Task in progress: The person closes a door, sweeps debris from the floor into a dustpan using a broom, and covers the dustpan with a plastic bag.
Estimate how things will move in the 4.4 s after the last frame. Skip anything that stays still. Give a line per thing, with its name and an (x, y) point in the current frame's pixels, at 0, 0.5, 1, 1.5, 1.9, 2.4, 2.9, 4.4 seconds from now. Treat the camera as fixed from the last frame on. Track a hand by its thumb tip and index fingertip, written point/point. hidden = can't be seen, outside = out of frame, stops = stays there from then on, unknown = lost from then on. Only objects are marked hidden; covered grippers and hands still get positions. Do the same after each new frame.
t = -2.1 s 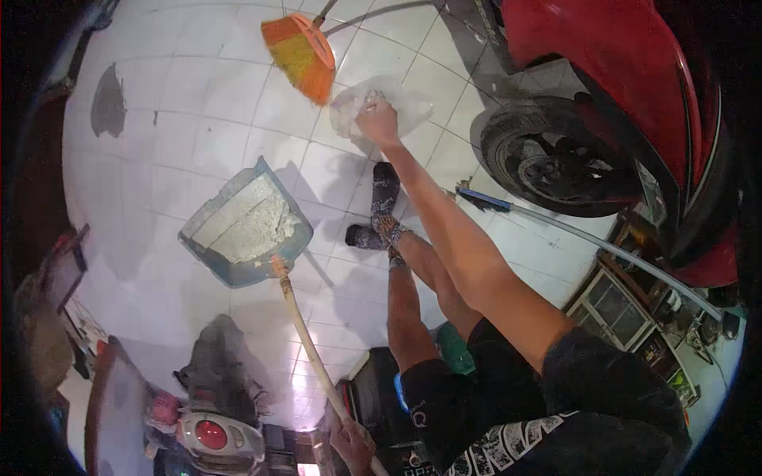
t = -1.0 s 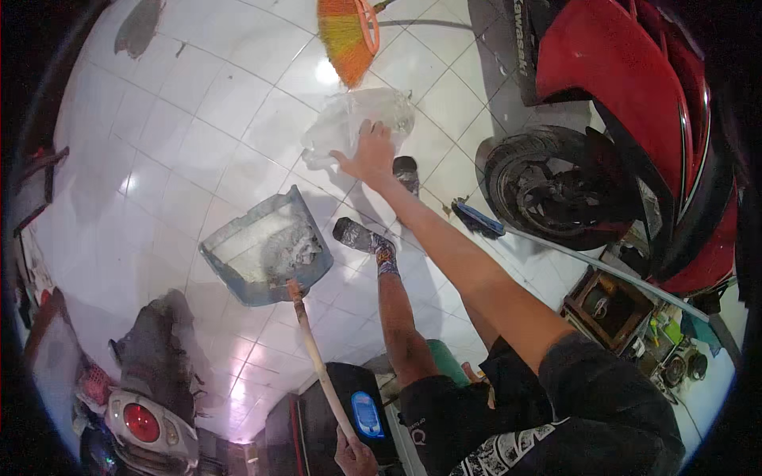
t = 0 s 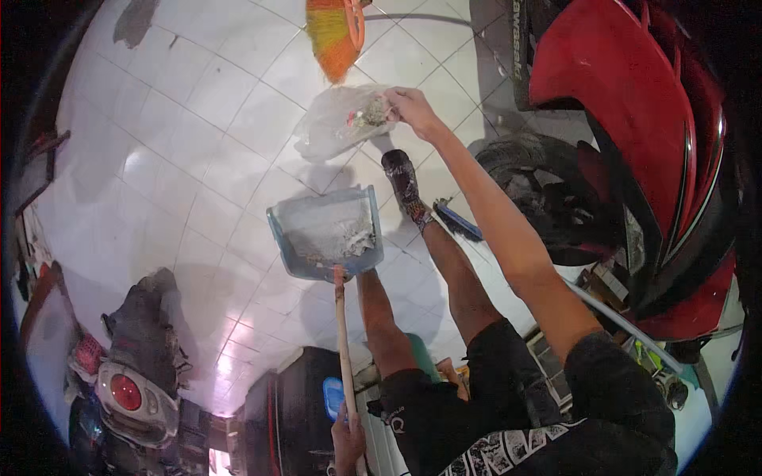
blue dustpan with wooden handle: (327, 234) (333, 232) (328, 229) (318, 238) (276, 304) (282, 368) (318, 295) (310, 256)
clear plastic bag: (345, 121) (310, 125) (300, 134) (275, 148) (301, 167) (314, 140) (321, 170) (297, 182)
left hand: (355, 419)/(349, 408) (333, 455)/(327, 435) (288, 462)/(288, 441) (275, 475)/(269, 454) (340, 468)/(326, 444) (413, 461)/(395, 443) (427, 457)/(410, 439) (255, 450)/(251, 431)
right hand: (387, 94)/(384, 105) (353, 107)/(354, 116) (349, 132)/(351, 137) (329, 145)/(333, 146) (370, 147)/(372, 147) (384, 104)/(382, 107) (395, 138)/(390, 140) (347, 188)/(347, 193)

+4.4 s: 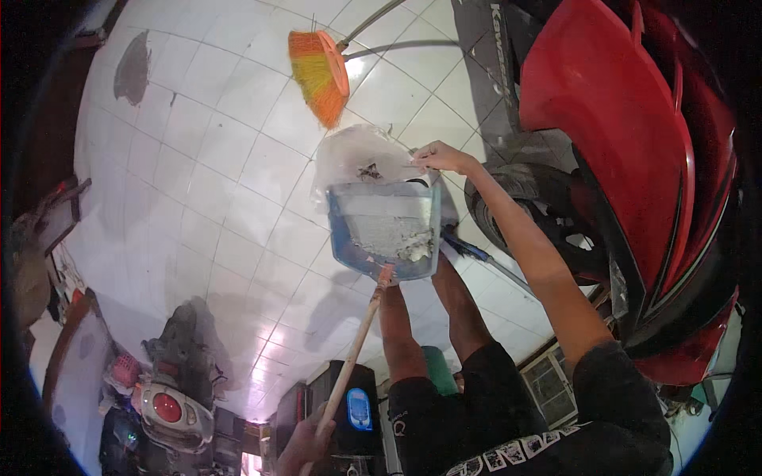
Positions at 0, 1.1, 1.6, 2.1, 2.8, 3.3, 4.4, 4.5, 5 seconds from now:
blue dustpan with wooden handle: (383, 228) (380, 233) (373, 225) (367, 221) (369, 220) (369, 221) (363, 226) (360, 226) (347, 235)
clear plastic bag: (363, 158) (365, 159) (370, 157) (366, 161) (368, 158) (367, 159) (359, 167) stops
left hand: (332, 424)/(326, 405) (308, 413)/(305, 397) (314, 406)/(310, 383) (316, 399)/(309, 380) (323, 400)/(319, 387) (346, 402)/(339, 389) (382, 391)/(372, 379) (382, 392)/(371, 378) (391, 383)/(378, 369)
right hand: (413, 162)/(413, 167) (412, 169)/(414, 172) (429, 180)/(421, 179) (414, 190)/(423, 183) (424, 187)/(431, 192) (426, 182)/(431, 191) (408, 224)/(410, 216) (403, 221)/(404, 210) (314, 196)/(309, 182)

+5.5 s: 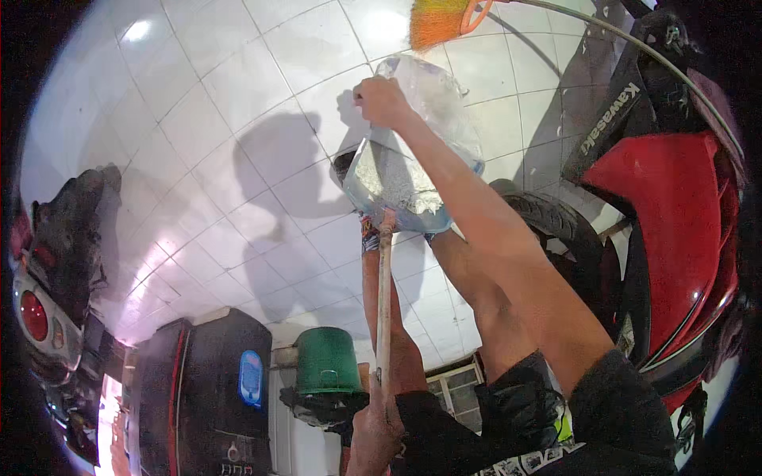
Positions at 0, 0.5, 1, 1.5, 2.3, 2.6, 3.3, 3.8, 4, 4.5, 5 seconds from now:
blue dustpan with wooden handle: (399, 178) (410, 172) (414, 167) (402, 168) (395, 173) (393, 178) (400, 163) (404, 159) (411, 162) (413, 171) (420, 179)
clear plastic bag: (426, 101) (429, 105) (439, 92) (424, 84) (411, 96) (412, 99) (405, 89) (399, 99) (420, 106) stops
left hand: (393, 402)/(371, 374) (390, 385)/(368, 356) (399, 386)/(377, 361) (404, 389)/(380, 360) (402, 385)/(377, 360) (401, 386)/(388, 360) (398, 387)/(377, 356) (392, 385)/(374, 358) (391, 392)/(374, 360) (390, 394)/(371, 365) (378, 381)/(361, 353)
right hand: (360, 105)/(362, 103) (377, 140)/(370, 142) (401, 93)/(402, 91) (386, 101)/(385, 94) (353, 124)/(348, 120) (356, 135)/(346, 127) (404, 98)/(405, 85) (391, 69)/(395, 65) (398, 66)/(404, 67) (377, 99)/(380, 90) (372, 145)/(372, 141)

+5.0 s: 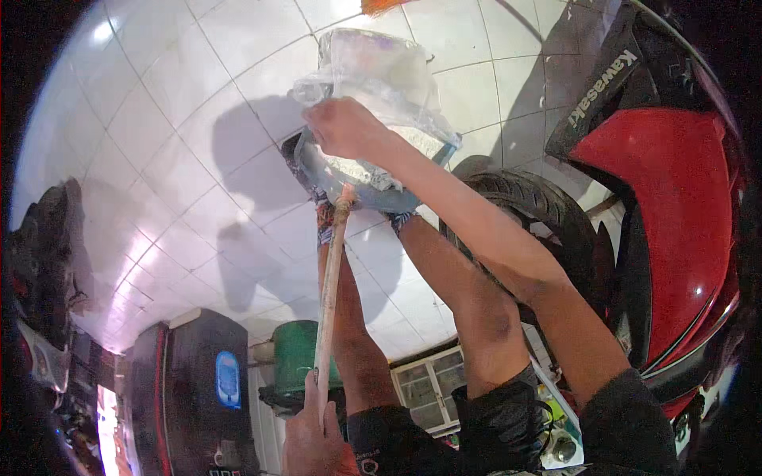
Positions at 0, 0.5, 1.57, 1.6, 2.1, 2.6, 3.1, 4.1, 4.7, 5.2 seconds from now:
blue dustpan with wooden handle: (371, 164) (371, 153) (351, 163) (351, 162) (370, 136) (362, 117) (371, 114) (380, 120) stops
clear plastic bag: (375, 81) (388, 56) (371, 76) (372, 76) (363, 75) (366, 61) (371, 67) (384, 69) (382, 71) (382, 76)
left hand: (334, 408)/(313, 376) (336, 414)/(315, 381) (334, 422)/(316, 388) (333, 422)/(316, 387) (342, 401)/(322, 372) (350, 396)/(324, 361) (355, 395)/(326, 360) (359, 400)/(336, 371) (365, 393)/(343, 368) (361, 390)/(336, 364)
right hand: (315, 127)/(315, 122) (312, 65)/(355, 53) (295, 110)/(294, 108) (295, 113)/(295, 111) (306, 145)/(300, 140) (382, 99)/(397, 71) (448, 93)/(450, 91) (461, 110)/(467, 101) (461, 130)/(470, 122) (439, 160)/(439, 144)

